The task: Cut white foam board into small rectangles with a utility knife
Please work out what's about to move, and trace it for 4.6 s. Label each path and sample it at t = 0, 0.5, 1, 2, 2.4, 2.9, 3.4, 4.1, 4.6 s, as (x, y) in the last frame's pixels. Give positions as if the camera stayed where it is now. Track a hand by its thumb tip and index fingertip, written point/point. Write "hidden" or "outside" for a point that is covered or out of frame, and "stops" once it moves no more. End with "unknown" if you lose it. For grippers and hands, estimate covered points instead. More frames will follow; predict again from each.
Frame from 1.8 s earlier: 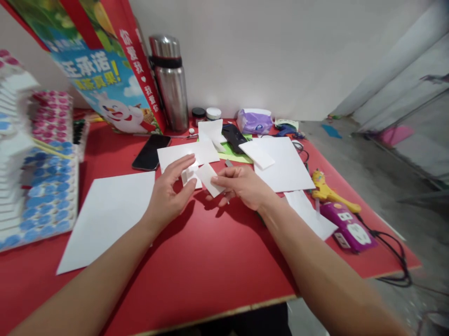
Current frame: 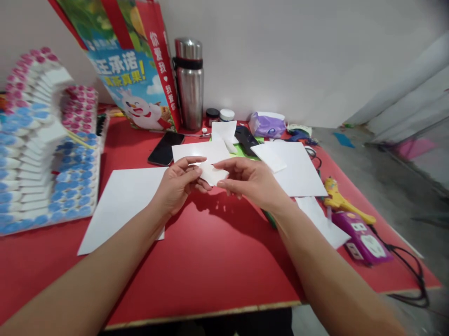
small white foam rectangle: (213, 174) (222, 175) (224, 181) (226, 193) stops
green utility knife: (267, 215) (267, 215) (267, 215) (254, 185) (254, 186) (247, 197) stops
left hand: (207, 169)/(205, 159) (214, 178)/(208, 164) (219, 185)/(213, 172) (229, 199)/(225, 197) (229, 197)/(230, 193) stops
right hand: (217, 183)/(215, 168) (238, 162)/(231, 165) (233, 171)/(238, 181) (256, 196)/(259, 189) (254, 194)/(253, 184) (248, 205)/(244, 197) (250, 204)/(238, 189) stops

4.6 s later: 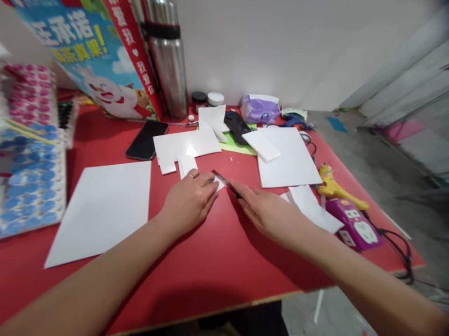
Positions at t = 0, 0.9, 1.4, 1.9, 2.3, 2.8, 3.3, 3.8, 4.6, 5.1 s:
green utility knife: (234, 191) (234, 191) (235, 195) (246, 208) (256, 181) (271, 215) (271, 215) (271, 215) (247, 178) (238, 193)
left hand: (217, 191)/(218, 188) (218, 191)/(216, 189) (217, 191)/(216, 190) (218, 191)/(216, 190) (215, 192)/(217, 183) (217, 190)/(221, 168) (215, 190)/(222, 168) (216, 193)/(225, 174) (213, 192)/(214, 185) (214, 189)/(210, 187)
right hand: (242, 200)/(230, 181) (245, 200)/(228, 179) (249, 206)/(233, 186) (264, 224)/(243, 199) (261, 196)/(253, 173) (220, 159)/(228, 175) (223, 170)/(230, 175) (219, 172)/(227, 181) (252, 188)/(253, 173) (243, 201)/(233, 189)

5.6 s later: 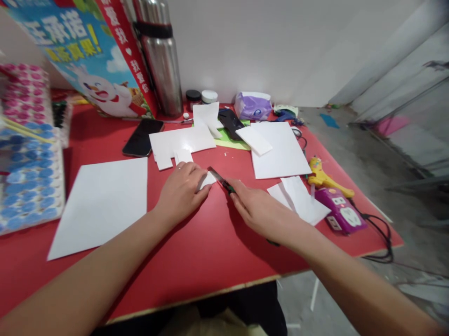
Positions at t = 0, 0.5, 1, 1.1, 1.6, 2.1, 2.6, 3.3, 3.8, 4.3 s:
small white foam rectangle: (208, 180) (208, 179) (208, 179) (207, 179) (207, 179) (208, 179) (206, 180) (205, 179) (204, 179) (201, 173)
green utility knife: (229, 188) (226, 191) (236, 202) (235, 204) (228, 192) (216, 184) (224, 197) (238, 169) (247, 200) (247, 200)
left hand: (210, 183)/(207, 176) (210, 182)/(206, 179) (209, 182)/(206, 178) (208, 182)/(207, 178) (208, 182)/(206, 180) (209, 182)/(205, 180) (208, 182)/(205, 181) (206, 181)/(205, 176) (206, 180)/(206, 173) (208, 177)/(211, 158)
right hand: (233, 196)/(225, 188) (242, 201)/(224, 180) (255, 215)/(235, 191) (253, 216)/(234, 192) (240, 201)/(230, 178) (235, 198)/(220, 174) (248, 211)/(229, 186) (244, 173)/(246, 163) (231, 181)/(230, 184) (282, 229)/(283, 235)

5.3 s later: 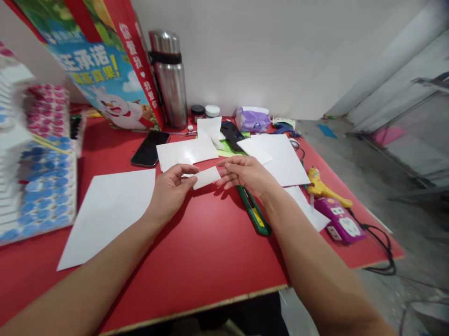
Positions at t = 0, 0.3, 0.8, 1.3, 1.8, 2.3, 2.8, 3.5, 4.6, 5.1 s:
small white foam rectangle: (206, 177) (205, 179) (205, 179) (203, 183) (201, 185) (210, 174) (209, 169) (215, 163) (211, 166) (201, 173)
small white foam rectangle: hidden hidden hidden hidden hidden (188, 169) (187, 177) (185, 176) (185, 174) (189, 178)
left hand: (199, 177)/(197, 171) (195, 172)/(198, 166) (203, 180)/(200, 169) (203, 173)/(202, 168) (198, 173)/(201, 170) (194, 176)/(187, 157) (200, 184)/(194, 164) (204, 181)/(192, 155) (203, 180)/(192, 152) (208, 187)/(203, 160)
right hand: (222, 166)/(218, 166) (215, 177)/(215, 170) (213, 178)/(213, 172) (205, 180)/(209, 184) (199, 183)/(210, 188) (212, 176)/(214, 182) (216, 178)/(222, 174) (216, 167)/(220, 158) (213, 178)/(209, 172) (203, 178)/(210, 184)

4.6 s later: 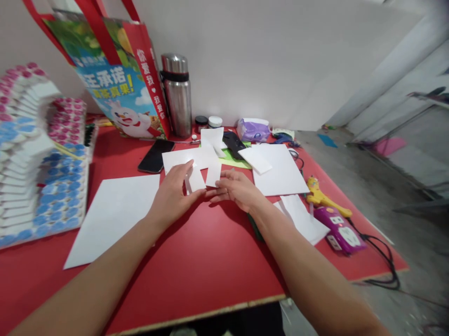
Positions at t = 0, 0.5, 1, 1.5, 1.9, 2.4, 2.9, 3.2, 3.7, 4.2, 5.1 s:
small white foam rectangle: (213, 174) (204, 180) (219, 170) (204, 175) (201, 173) stops
larger white foam rectangle: (255, 160) (255, 160) (255, 160) (255, 160) (255, 155) (232, 165) (214, 184) (205, 175) (204, 202) (208, 207) (212, 206)
small white foam rectangle: (189, 181) (192, 185) (180, 165) (192, 185) (194, 184) (189, 176) stops
left hand: (205, 187)/(196, 160) (210, 193)/(205, 168) (190, 173)/(174, 150) (201, 192)/(196, 171) (199, 190)/(194, 165) (197, 184)/(190, 157) (194, 193)/(201, 170) (198, 178)/(200, 164) (205, 188)/(209, 184) (209, 198)/(212, 185) (222, 210)/(217, 192)
right hand: (215, 185)/(212, 179) (206, 185)/(212, 191) (221, 174)/(221, 183) (204, 188)/(204, 177) (251, 162)/(262, 148) (240, 181)/(235, 154) (230, 198)/(214, 174) (202, 198)/(215, 176) (216, 188)/(223, 192) (217, 194)/(227, 194) (231, 186)/(237, 189)

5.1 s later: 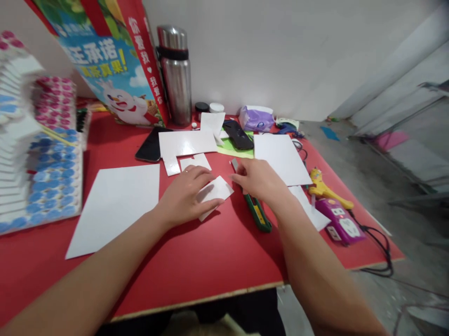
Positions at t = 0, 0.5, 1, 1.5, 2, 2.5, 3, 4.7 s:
green utility knife: (255, 206) (255, 183) (242, 187) (236, 187) (236, 189) (238, 191) (255, 210) (261, 194)
larger white foam rectangle: (213, 196) (219, 191) (222, 190) (221, 190) (222, 190) (222, 190) (223, 190) (211, 176)
thin white foam sliver: hidden hidden hidden hidden hidden hidden (234, 179) (309, 232)
left hand: (223, 199)/(218, 181) (224, 200)/(222, 187) (223, 199)/(223, 188) (223, 199)/(223, 188) (223, 199)/(222, 189) (222, 199)/(221, 189) (223, 198)/(223, 189) (218, 186)/(212, 148)
right hand: (233, 176)/(239, 179) (256, 190)/(257, 187) (246, 194)/(241, 187) (242, 194)/(231, 176) (249, 197)/(231, 176) (252, 200)/(234, 182) (288, 233)/(251, 205) (268, 218)/(261, 225)

